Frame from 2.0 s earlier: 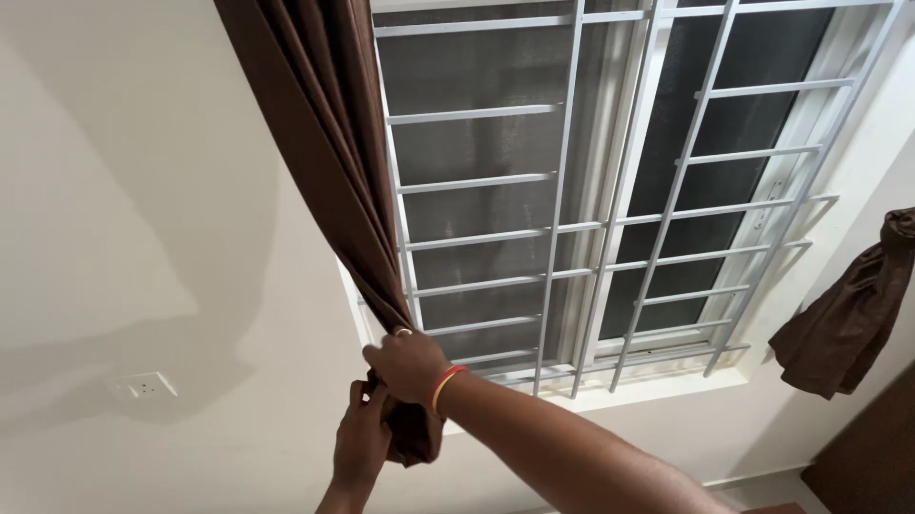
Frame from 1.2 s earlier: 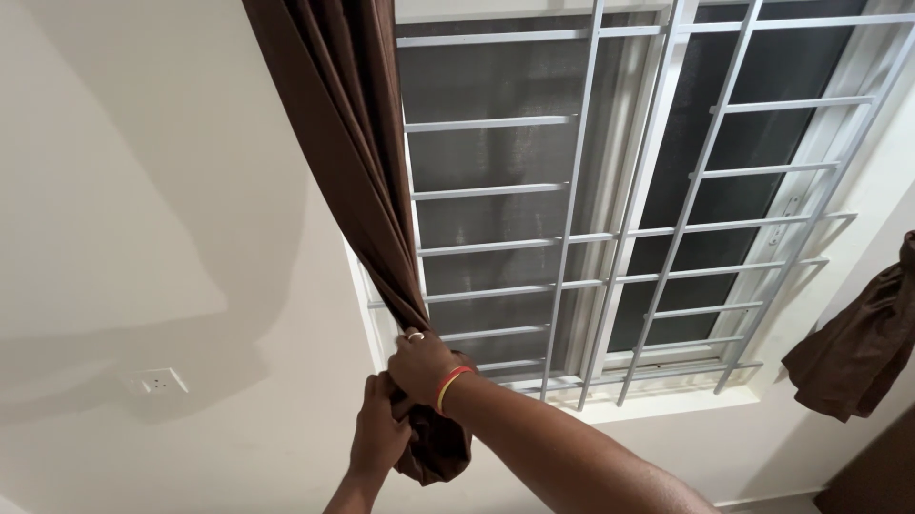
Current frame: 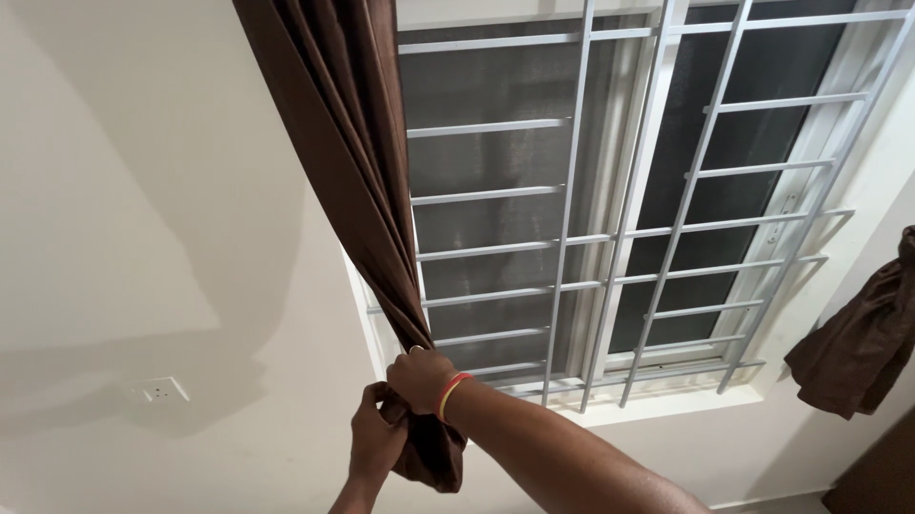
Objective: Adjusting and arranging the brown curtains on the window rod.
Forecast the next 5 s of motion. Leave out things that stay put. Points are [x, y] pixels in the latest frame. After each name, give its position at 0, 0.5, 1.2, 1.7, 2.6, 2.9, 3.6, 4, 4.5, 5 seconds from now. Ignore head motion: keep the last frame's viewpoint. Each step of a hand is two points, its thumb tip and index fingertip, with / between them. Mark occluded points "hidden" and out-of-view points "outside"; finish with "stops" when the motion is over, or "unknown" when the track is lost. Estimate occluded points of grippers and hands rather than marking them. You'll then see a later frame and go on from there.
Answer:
brown eyelet curtain: [365, 204] [360, 211] [372, 213] [359, 216] [359, 210] [353, 213] [369, 234] [363, 241] [370, 237] [344, 243]
left hand: [404, 409]/[391, 388] [423, 425]/[421, 420] [419, 431]/[413, 413] [426, 425]/[414, 415] [415, 430]/[395, 408] [397, 429]/[381, 383] [420, 368]/[394, 343] [382, 361]/[379, 353] [389, 338]/[399, 327] [348, 320]/[337, 313]
right hand: [410, 397]/[410, 384] [413, 426]/[408, 394] [394, 415]/[409, 387] [404, 422]/[402, 404] [398, 437]/[400, 402] [390, 427]/[404, 404] [406, 350]/[414, 351] [431, 339]/[424, 324] [380, 303]/[400, 273] [392, 270]/[391, 271]

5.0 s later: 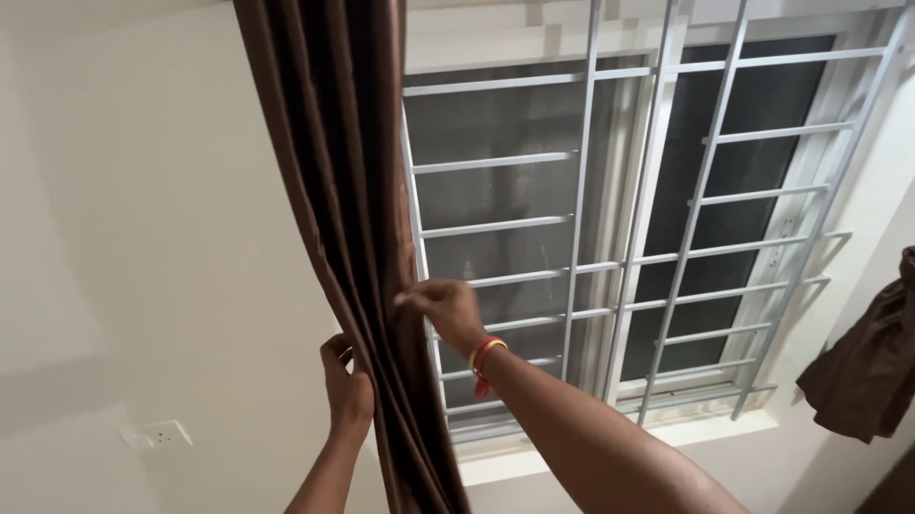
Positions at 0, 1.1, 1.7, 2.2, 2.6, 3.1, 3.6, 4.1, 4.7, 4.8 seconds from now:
brown eyelet curtain: [360, 271] [350, 278] [358, 267] [370, 261] [356, 244] [334, 215] [314, 209] [335, 197] [326, 198] [325, 196]
left hand: [363, 341]/[352, 337] [322, 278]/[311, 275] [334, 199]/[323, 194] [316, 132]/[301, 123] [283, 50]/outside outside outside outside outside outside
right hand: [404, 294]/[403, 296] [374, 291]/[389, 281] [336, 194]/[357, 174] [347, 134]/[358, 97] [308, 71]/outside outside outside outside outside outside

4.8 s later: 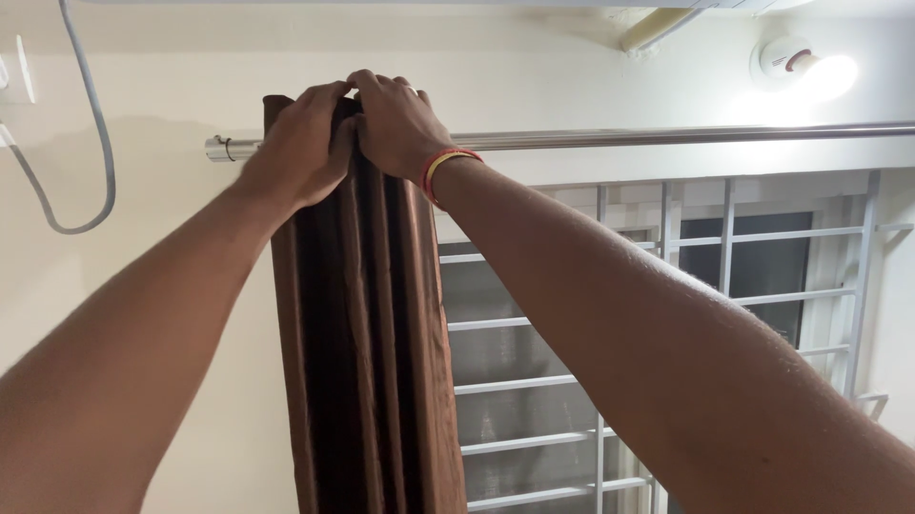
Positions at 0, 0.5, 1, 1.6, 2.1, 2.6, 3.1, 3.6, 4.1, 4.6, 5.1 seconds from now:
brown eyelet curtain: [367, 368] [371, 365] [380, 364] [379, 352] [384, 346] [386, 331] [390, 319] [387, 316] [391, 325] [380, 336] [361, 333]
left hand: [352, 122]/[348, 85] [367, 145]/[344, 97] [374, 162]/[338, 83] [376, 163]/[352, 83] [379, 161]/[355, 109] [382, 163]/[357, 102] [393, 170]/[364, 109] [399, 168]/[365, 115] [394, 162]/[343, 83] [293, 151]/[279, 105] [269, 161]/[273, 123]
right hand: [358, 120]/[350, 81] [398, 126]/[384, 118] [402, 136]/[394, 116] [418, 123]/[416, 80] [439, 119]/[427, 113] [453, 113]/[432, 106] [434, 114]/[429, 90] [438, 117]/[429, 115] [442, 127]/[419, 89] [342, 125]/[348, 93] [354, 119]/[367, 89]

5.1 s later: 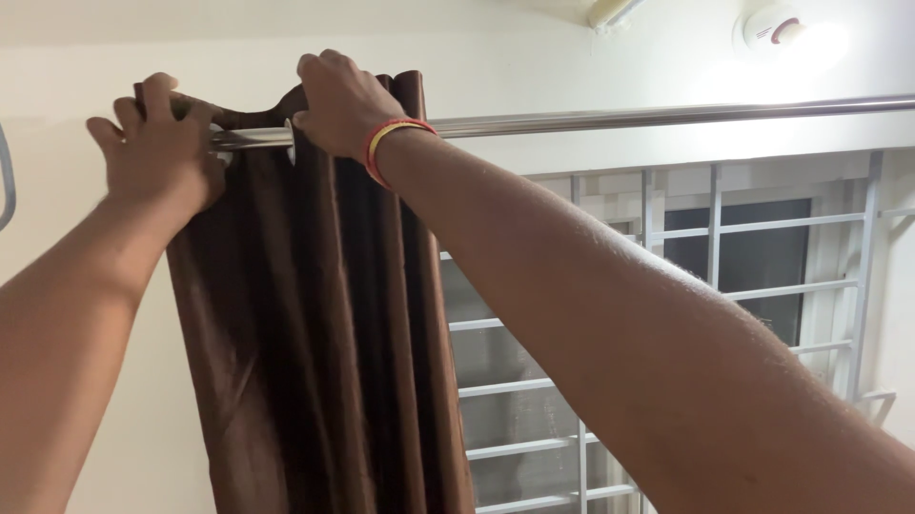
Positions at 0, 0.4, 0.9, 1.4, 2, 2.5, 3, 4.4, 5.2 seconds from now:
brown eyelet curtain: [322, 360] [327, 359] [326, 358] [323, 363] [331, 358] [343, 352] [359, 334] [363, 338] [362, 343]
left hand: [207, 168]/[210, 124] [273, 171]/[266, 114] [266, 178]/[255, 111] [325, 133]/[274, 82] [302, 135]/[255, 78] [326, 113]/[296, 75] [350, 91]/[343, 90] [427, 105]/[397, 58] [415, 116]/[388, 73]
right hand: [297, 119]/[312, 83] [327, 120]/[322, 77] [311, 118]/[337, 48] [376, 109]/[374, 83] [395, 107]/[391, 88] [401, 114]/[398, 84] [427, 90]/[426, 68] [464, 89]/[454, 58] [460, 97]/[454, 82]

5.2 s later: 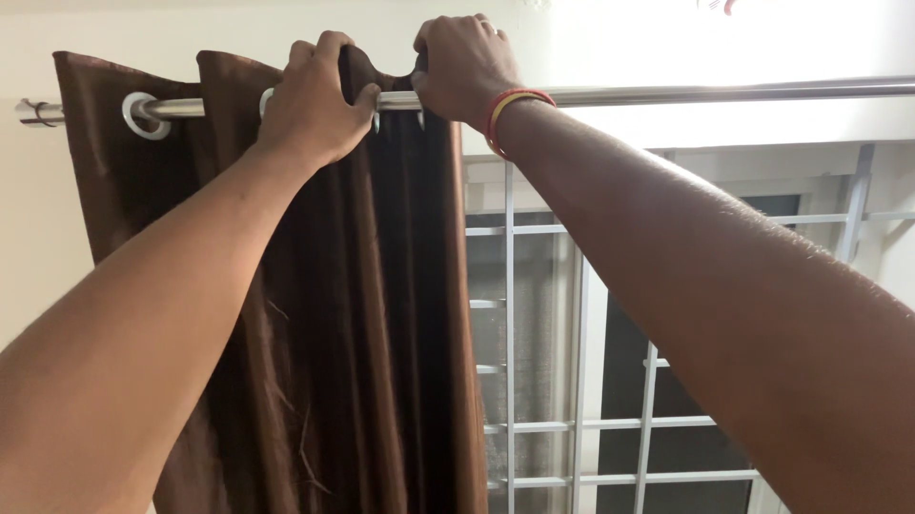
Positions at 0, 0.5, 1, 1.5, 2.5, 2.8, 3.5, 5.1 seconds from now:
brown eyelet curtain: [307, 340] [314, 348] [322, 356] [325, 357] [349, 356] [344, 351] [368, 342] [349, 342]
left hand: [374, 95]/[344, 46] [389, 99]/[340, 62] [407, 108]/[384, 90] [250, 144]/[163, 80] [240, 142]/[184, 117] [250, 143]/[188, 104] [441, 132]/[412, 65] [435, 90]/[435, 89]
right hand: [429, 74]/[425, 56] [432, 85]/[424, 59] [411, 62]/[400, 41] [387, 102]/[386, 83] [426, 129]/[419, 94] [429, 125]/[426, 95] [439, 94]/[482, 34] [552, 88]/[530, 51]

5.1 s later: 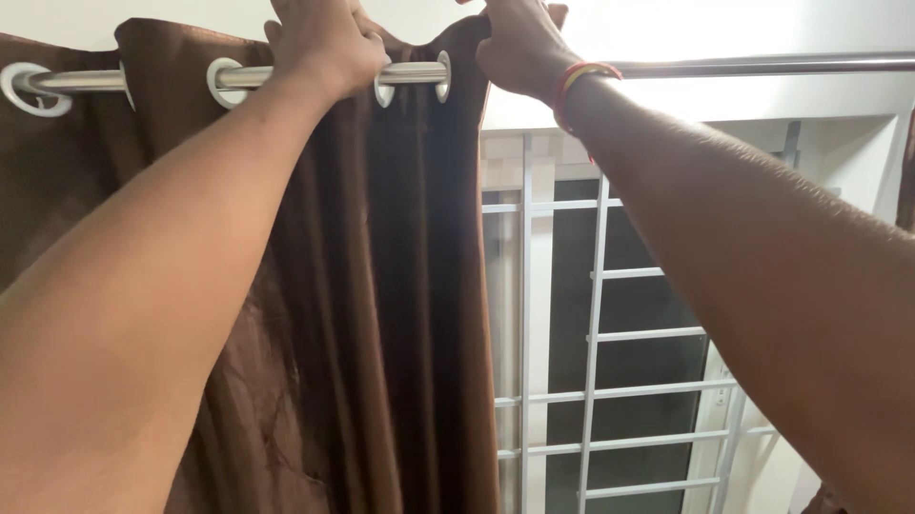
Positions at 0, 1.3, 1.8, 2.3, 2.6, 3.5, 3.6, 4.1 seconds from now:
brown eyelet curtain: [279, 321] [277, 323] [269, 318] [282, 321] [285, 323] [301, 336] stops
left hand: [365, 44]/[365, 42] [349, 45]/[323, 22] [366, 58]/[360, 29] [426, 100]/[422, 67] [444, 105]/[423, 66] [475, 96]/[451, 63] [477, 96]/[450, 57] [474, 104]/[423, 46]
right hand: [492, 45]/[467, 1] [454, 29]/[473, 22] [474, 10]/[464, 2] [490, 47]/[471, 24] [473, 42]/[460, 29] [477, 37]/[483, 20] [473, 46]/[481, 23] [520, 46]/[502, 32]

